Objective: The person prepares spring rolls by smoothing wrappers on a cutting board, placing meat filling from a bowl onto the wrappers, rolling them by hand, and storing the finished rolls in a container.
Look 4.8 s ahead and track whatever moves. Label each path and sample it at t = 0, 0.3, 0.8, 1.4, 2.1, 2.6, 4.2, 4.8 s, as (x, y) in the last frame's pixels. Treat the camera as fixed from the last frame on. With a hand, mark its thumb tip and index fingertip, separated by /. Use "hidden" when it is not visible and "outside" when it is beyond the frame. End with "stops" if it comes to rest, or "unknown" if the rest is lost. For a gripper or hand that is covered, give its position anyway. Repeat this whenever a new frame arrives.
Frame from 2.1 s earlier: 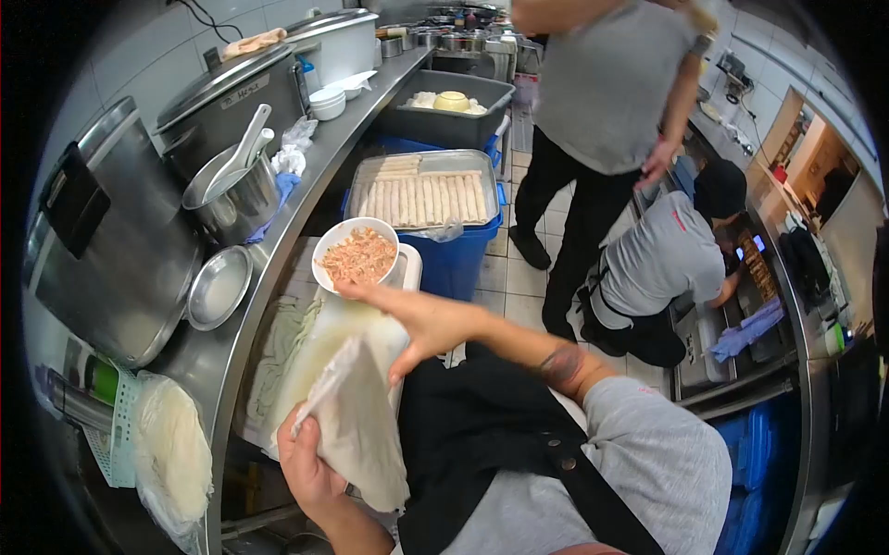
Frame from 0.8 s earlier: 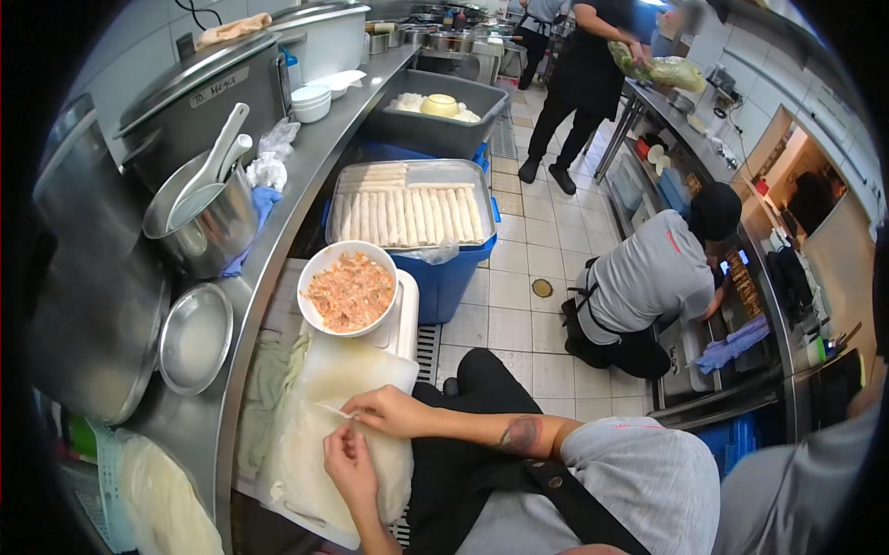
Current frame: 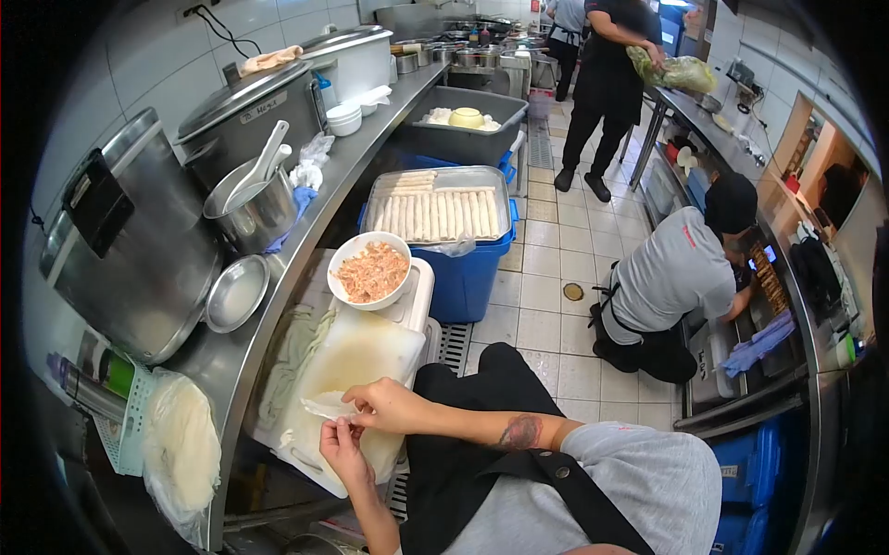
stack of spring roll wrappers: (331, 430) (333, 437) (332, 442) (341, 446) (341, 447) (335, 443) (172, 430) (175, 423)
single thin spring roll wrapper: (331, 408) (339, 417) (355, 428) (359, 426) (362, 426) (358, 423) (444, 365) (442, 381)
left hand: (338, 419)/(344, 423) (346, 429)/(345, 414) (310, 459)/(312, 437) (335, 448)/(321, 429) (328, 442)/(323, 426) (306, 451)/(307, 433) (116, 426)/(118, 433) (383, 388)/(387, 365)
right hand: (353, 419)/(352, 404) (360, 413)/(358, 403) (385, 393)/(371, 387) (378, 400)/(374, 392) (381, 403)/(376, 393) (387, 397)/(385, 389) (451, 319)/(452, 315) (467, 336)/(461, 343)

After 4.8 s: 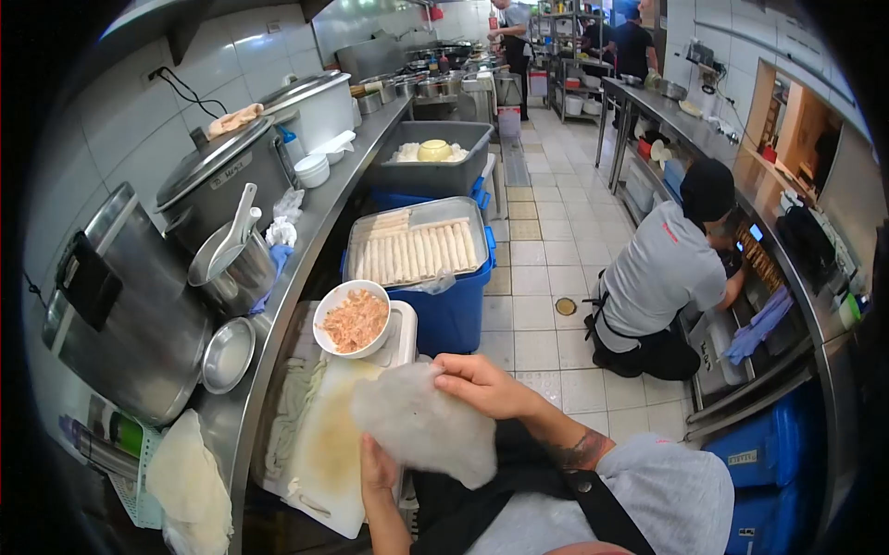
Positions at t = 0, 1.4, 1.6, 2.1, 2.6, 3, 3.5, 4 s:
single thin spring roll wrapper: (425, 423) (379, 476) (379, 474) (376, 475) (365, 483) (372, 472) (374, 481) (383, 471)
left hand: (372, 433)/(376, 411) (365, 468)/(363, 447) (364, 468)/(363, 445) (365, 466)/(362, 444) (349, 479)/(344, 458) (360, 466)/(359, 445) (368, 472)/(364, 453) (378, 465)/(376, 446)
right hand: (435, 381)/(432, 388) (681, 250)/(660, 235) (717, 272)/(695, 261) (786, 462)/(770, 451) (726, 417)/(753, 387) (677, 426)/(652, 382) (562, 321)/(537, 271) (818, 486)/(802, 473)

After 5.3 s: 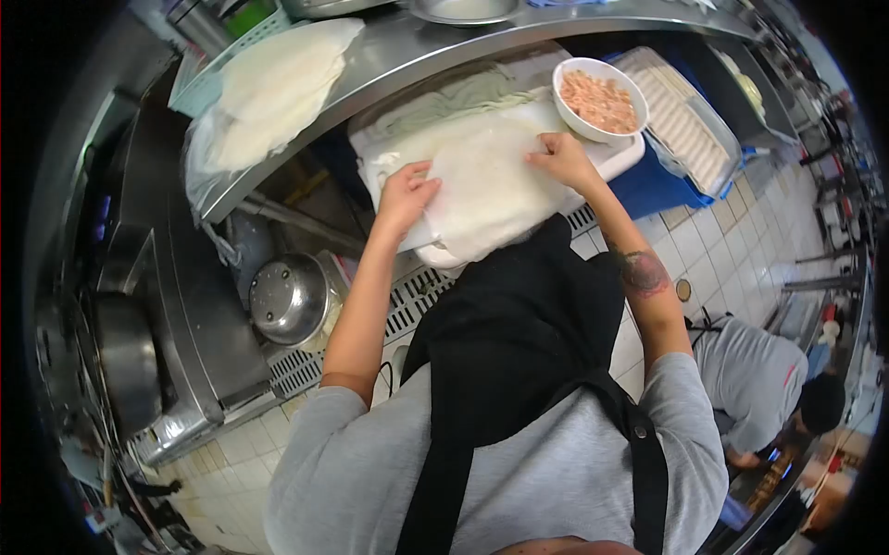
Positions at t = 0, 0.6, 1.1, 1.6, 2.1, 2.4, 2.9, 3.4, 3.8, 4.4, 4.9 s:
left hand: (440, 187)/(434, 169) (452, 208)/(448, 177) (491, 214)/(482, 166) (476, 187)/(455, 145) (459, 198)/(443, 159) (450, 201)/(437, 164) (449, 204)/(434, 169) (432, 224)/(426, 194) (431, 220)/(427, 191) (428, 223)/(403, 162) (460, 194)/(454, 148)
right hand: (528, 160)/(533, 151) (493, 124)/(493, 113) (519, 71)/(520, 57) (455, 34)/(450, 15) (457, 19)/(466, 7) (450, 165)/(462, 129) (537, 187)/(566, 163) (471, 32)/(469, 17) (444, 201)/(428, 165) (449, 149)/(464, 120) (486, 156)/(512, 122)

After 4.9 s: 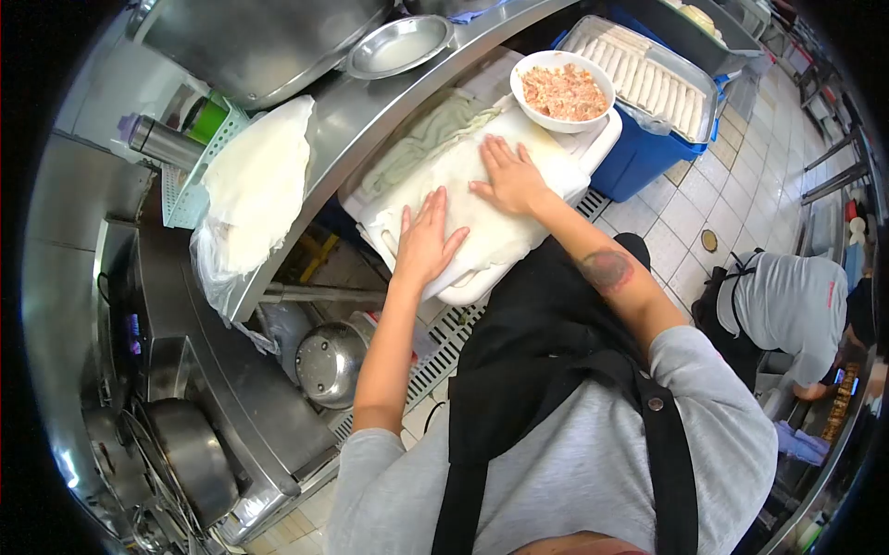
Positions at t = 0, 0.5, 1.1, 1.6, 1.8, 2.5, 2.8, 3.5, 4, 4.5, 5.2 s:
portion of pink meat filling: hidden hidden hidden hidden hidden (580, 99) (534, 126) (477, 210) (491, 215) (490, 219) (482, 226)
left hand: (460, 231)/(440, 189) (455, 250)/(431, 220) (563, 131)/(549, 123) (544, 125)/(537, 112) (540, 123)/(536, 109) (537, 116)/(548, 81) (482, 125)/(517, 87) (482, 226)/(479, 217) (484, 229)/(471, 200) (485, 234)/(478, 216) (485, 232)/(476, 218)
right hand: (473, 185)/(486, 143) (574, 108)/(580, 98) (582, 112)/(581, 93) (571, 93)/(583, 91) (580, 113)/(589, 101) (577, 97)/(578, 97) (548, 141)/(531, 129) (488, 222)/(484, 212) (502, 229)/(491, 193) (502, 226)/(493, 210) (489, 233)/(484, 216)

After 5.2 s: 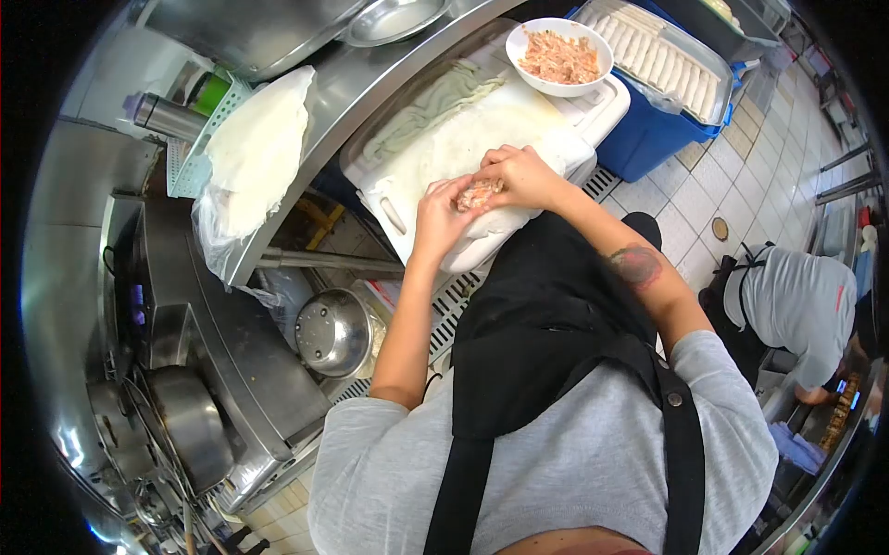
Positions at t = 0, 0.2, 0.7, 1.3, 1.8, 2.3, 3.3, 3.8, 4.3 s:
portion of pink meat filling: (479, 193) (479, 190) (492, 184) (519, 171) (523, 169) (525, 170) (495, 182) stops
left hand: (482, 199)/(473, 184) (479, 202)/(471, 185) (465, 209)/(459, 192) (522, 184)/(513, 164) (517, 177)/(507, 168) (521, 191)/(511, 164) (454, 210)/(439, 183) (494, 184)/(491, 179) (503, 191)/(495, 169)
right hand: (486, 199)/(482, 183) (487, 198)/(482, 183) (520, 190)/(507, 167) (532, 175)/(524, 160) (536, 182)/(521, 164) (574, 75)/(576, 66) (509, 149)/(493, 146) (505, 180)/(502, 173) (513, 187)/(503, 168)

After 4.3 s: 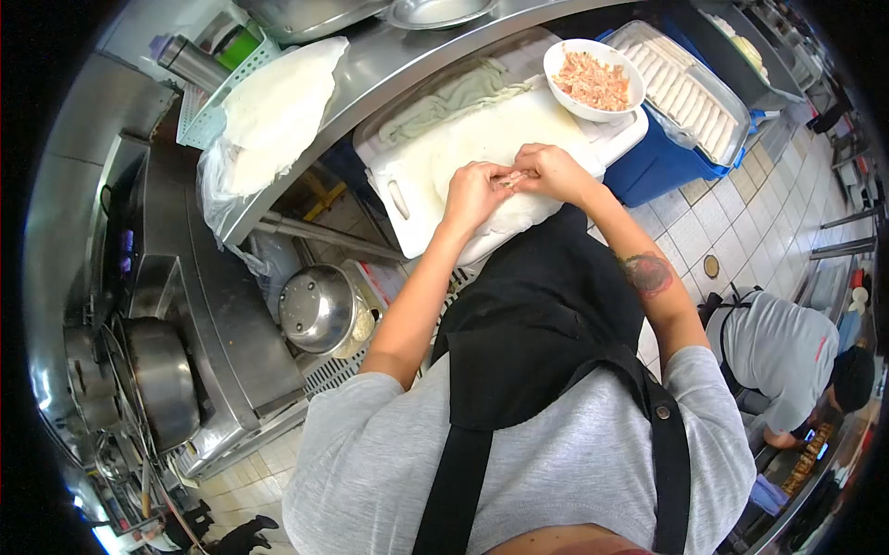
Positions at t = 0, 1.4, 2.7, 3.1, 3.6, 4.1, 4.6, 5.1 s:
portion of pink meat filling: (510, 179) (504, 183) (521, 180) (515, 184) (521, 179) (523, 179) (526, 178) (486, 191)
left hand: (512, 193)/(508, 171) (545, 183)/(542, 162) (529, 183)/(522, 180) (545, 181)/(540, 170) (560, 175)/(550, 162) (561, 175)/(557, 157) (494, 197)/(491, 180) (479, 203)/(481, 184)
right hand: (522, 191)/(515, 171) (548, 175)/(544, 161) (540, 178)/(538, 170) (554, 167)/(557, 164) (554, 180)/(551, 164) (563, 177)/(567, 166) (571, 153)/(577, 158) (499, 204)/(501, 183)

